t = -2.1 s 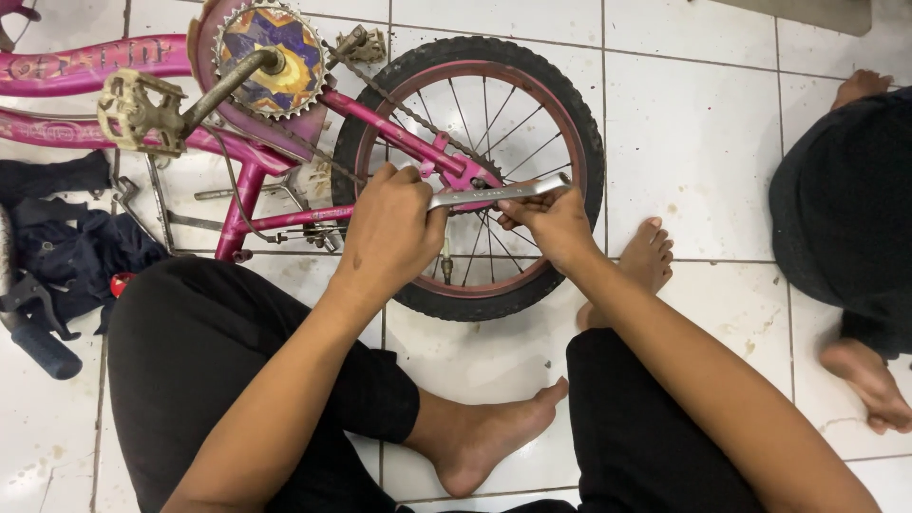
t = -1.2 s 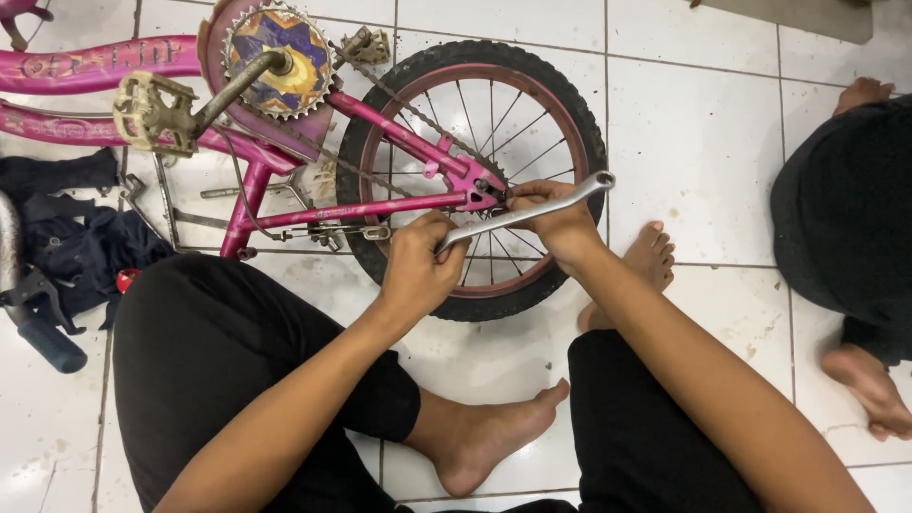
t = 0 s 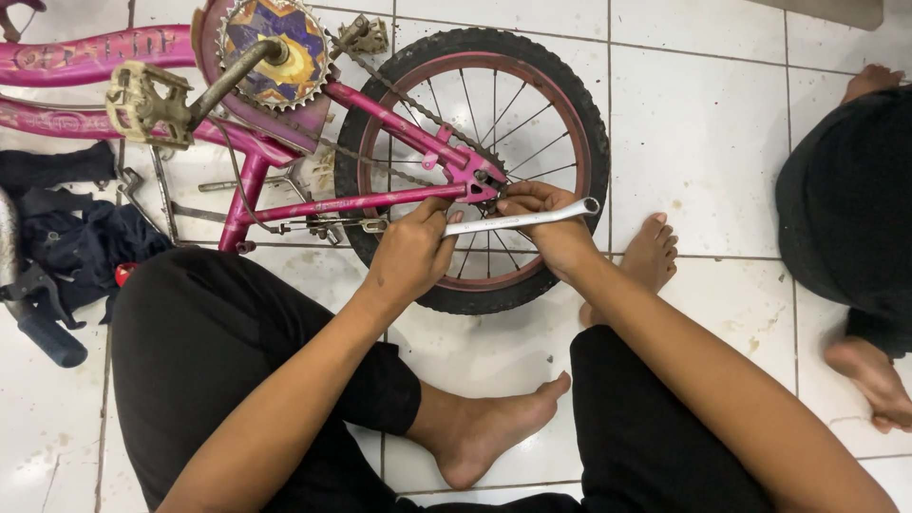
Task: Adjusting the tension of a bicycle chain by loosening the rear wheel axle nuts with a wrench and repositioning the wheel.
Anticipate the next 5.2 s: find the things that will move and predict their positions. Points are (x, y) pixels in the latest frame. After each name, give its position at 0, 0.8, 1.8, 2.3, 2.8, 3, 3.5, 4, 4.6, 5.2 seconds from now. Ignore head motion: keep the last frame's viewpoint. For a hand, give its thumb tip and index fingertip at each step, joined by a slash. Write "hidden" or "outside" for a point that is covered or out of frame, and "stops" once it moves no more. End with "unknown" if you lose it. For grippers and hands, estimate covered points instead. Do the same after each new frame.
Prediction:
large silver ring wrench: (513, 221) (519, 216) (518, 200) (517, 200) (519, 207) (518, 206) (523, 214) (532, 214) (531, 222) (515, 216)
bicycle wheel with black tire and pink rim: (475, 172) (475, 172) (475, 172) (475, 172) (475, 172) (475, 172) (475, 172) (475, 172) (475, 176) (507, 204)
left hand: (459, 222)/(448, 230) (467, 223)/(459, 231) (469, 192)/(452, 220) (468, 192)/(447, 220) (472, 191)/(447, 223) (471, 193)/(447, 225) (472, 193)/(446, 228) (486, 215)/(447, 228) (478, 199)/(447, 225) (473, 190)/(443, 217)
right hand: (496, 207)/(502, 193) (503, 202)/(507, 191) (507, 187)/(510, 184) (512, 165)/(513, 160) (507, 167)/(515, 149) (507, 169)/(514, 161) (509, 179)/(512, 171) (505, 167)/(502, 164) (556, 169)/(622, 156) (606, 213)/(609, 213)

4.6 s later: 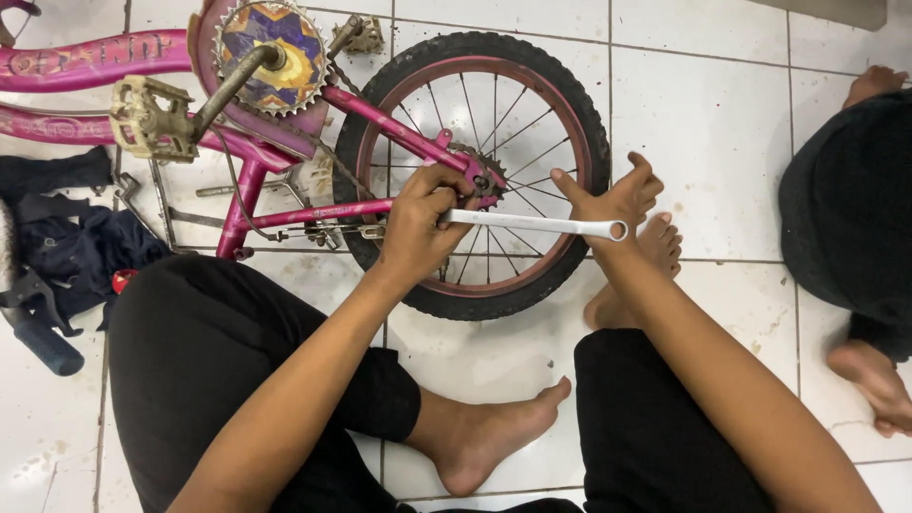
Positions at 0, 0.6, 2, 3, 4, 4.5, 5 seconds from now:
large silver ring wrench: (530, 222) (514, 217) (527, 245) (442, 249) (481, 282) (487, 292) (477, 284)
bicycle wheel with black tire and pink rim: (475, 177) (506, 204) (534, 203) (532, 225) stops
pink child's bicycle frame: (258, 148) (265, 150) (252, 150) (245, 155) (260, 143) (257, 159) (242, 175)
left hand: (478, 199)/(446, 226) (473, 190)/(442, 218) (491, 213)/(461, 234) (390, 220)/(383, 222) (427, 251)/(435, 225) (405, 244)/(404, 235) (405, 242)/(368, 234)
right hand: (555, 169)/(621, 157) (605, 213)/(608, 213) (542, 221)/(546, 194) (456, 282)/(457, 270) (496, 316)/(513, 334) (508, 350)/(511, 348) (501, 343)/(502, 332)

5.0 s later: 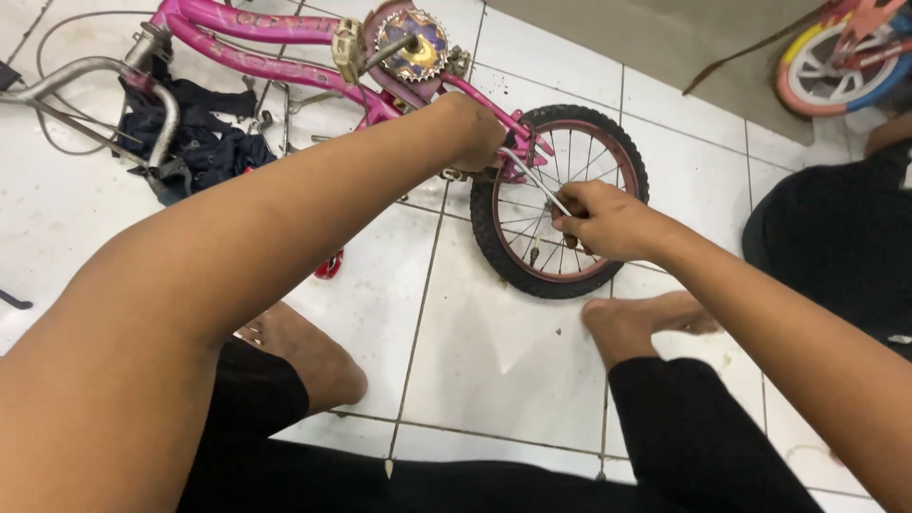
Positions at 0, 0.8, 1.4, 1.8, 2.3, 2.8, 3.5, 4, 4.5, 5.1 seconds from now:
large silver ring wrench: (543, 188) (422, 145) (457, 131) (493, 169) (428, 157) (443, 171) (432, 168) (433, 168) (437, 166) (455, 174)
bicycle wheel with black tire and pink rim: (560, 201) (560, 201) (560, 201) (560, 201) (560, 201) (567, 205) (602, 176) (593, 168) stops
pink child's bicycle frame: (378, 107) (381, 106) (381, 106) (381, 106) (381, 106) (381, 106) (381, 106) (381, 106) (381, 106) (386, 131)
left hand: (492, 160)/(463, 154) (336, 125)/(302, 119) (259, 127)/(266, 120) (333, 178)/(337, 172) (384, 115)/(403, 126) (393, 125)/(411, 136) (386, 128)/(405, 138) (390, 127)/(407, 137) (394, 134)/(406, 129) (337, 225)/(315, 215)
right hand: (559, 219)/(558, 218) (436, 170)/(454, 192) (462, 158)/(459, 167) (488, 183)/(488, 212) (442, 182)/(436, 190) (465, 246)/(503, 209) (524, 201)/(533, 188) (463, 186)/(477, 163) (438, 184)/(439, 175) (455, 186)/(455, 175)

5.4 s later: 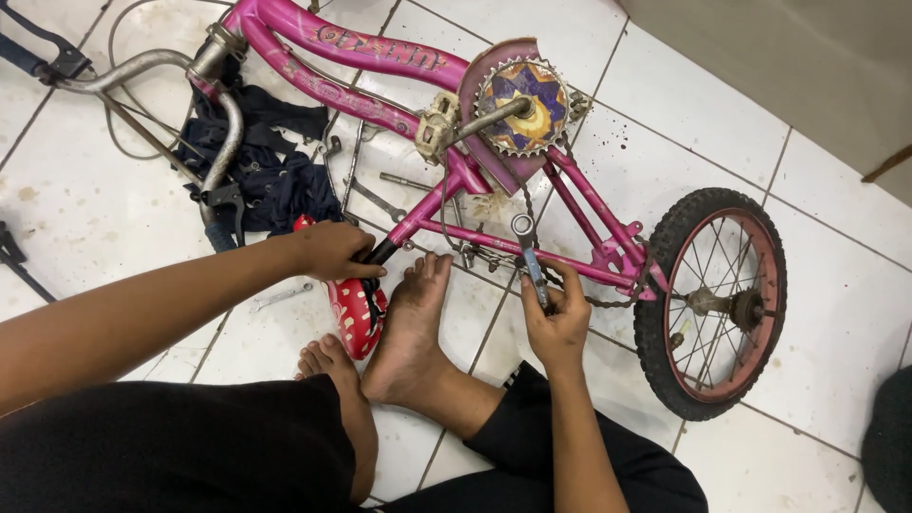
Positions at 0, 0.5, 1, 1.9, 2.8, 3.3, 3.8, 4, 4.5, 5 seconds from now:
large silver ring wrench: (534, 266) (533, 261) (537, 258) (536, 251) (551, 247) (543, 251) (576, 258) (588, 263) (568, 263) (544, 264)
left hand: (380, 275)/(352, 263) (453, 135)/(417, 67) (452, 139)/(478, 94) (457, 165)/(435, 81) (389, 258)/(365, 255) (386, 262)/(360, 267) (394, 262)/(366, 270) (391, 258)/(366, 270) (389, 257)/(361, 263) (392, 262)/(368, 256)
right hand: (530, 281)/(540, 263) (529, 279)/(544, 253) (533, 275)/(544, 252) (534, 274)/(546, 248) (554, 280)/(566, 253) (552, 279)/(561, 257) (565, 273)/(576, 260) (574, 278)/(588, 264) (563, 280)/(572, 266) (549, 285)/(562, 259)

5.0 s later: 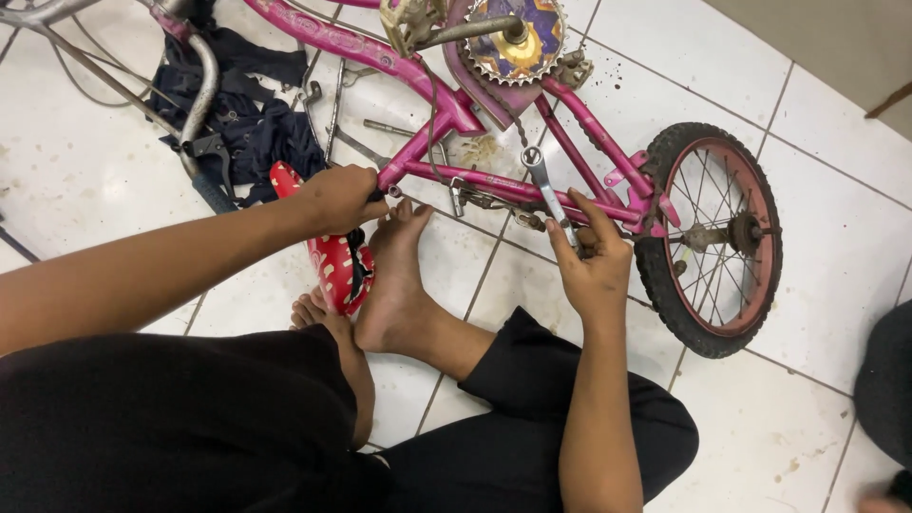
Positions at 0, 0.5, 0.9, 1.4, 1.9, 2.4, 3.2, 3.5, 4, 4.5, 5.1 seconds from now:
large silver ring wrench: (551, 202) (554, 202) (554, 197) (406, 174) (267, 167) (278, 172) (293, 186) (287, 167) (310, 174) (289, 158) (289, 158)
small steel wrench: (309, 117) (309, 117) (309, 117) (309, 117) (309, 117) (309, 117) (322, 97) (331, 91) (331, 104) (498, 144) (532, 127)
left hand: (387, 208)/(361, 204) (391, 213)/(362, 203) (394, 219)/(367, 205) (364, 141)/(374, 145) (280, 109)/(294, 131) (291, 111)/(316, 127) (328, 164)/(305, 147) (311, 127)/(298, 130) (320, 141)/(322, 125) (491, 205)/(501, 196) (523, 179)/(527, 174)
right hand: (556, 224)/(570, 196) (554, 224)/(564, 208) (553, 218)/(560, 204) (423, 214)/(418, 184) (391, 167)/(392, 154) (391, 177)/(391, 168) (343, 107)/(351, 90) (361, 118)/(368, 111) (389, 142)/(391, 144) (495, 169)/(501, 173) (523, 202)/(539, 174)

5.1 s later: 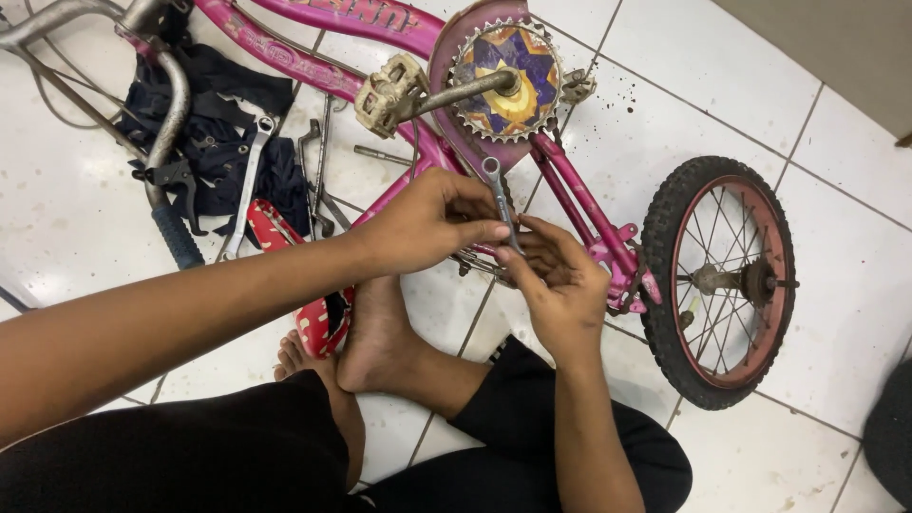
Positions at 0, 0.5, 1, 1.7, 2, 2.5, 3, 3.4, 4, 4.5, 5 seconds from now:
small steel wrench: (503, 204) (553, 209) (497, 200) (495, 180) (501, 195) (473, 211) (474, 217) (470, 219) (468, 212) (442, 190) (437, 197)
left hand: (500, 233)/(505, 225) (477, 240)/(470, 203) (457, 259)/(431, 219) (459, 260)/(467, 183) (459, 261)/(443, 213) (445, 260)/(430, 219) (438, 244)/(441, 221) (430, 243)/(445, 218) (427, 252)/(443, 222) (438, 229)/(434, 224) (434, 243)/(441, 219)
right hand: (500, 254)/(521, 222) (577, 237)/(564, 232) (527, 219)/(513, 216) (505, 200)/(501, 192) (496, 207)/(491, 204) (486, 226)/(481, 219) (486, 235)/(480, 234) (494, 238)/(486, 237) (492, 232)/(479, 219) (435, 213)/(431, 202) (446, 199)/(442, 190)

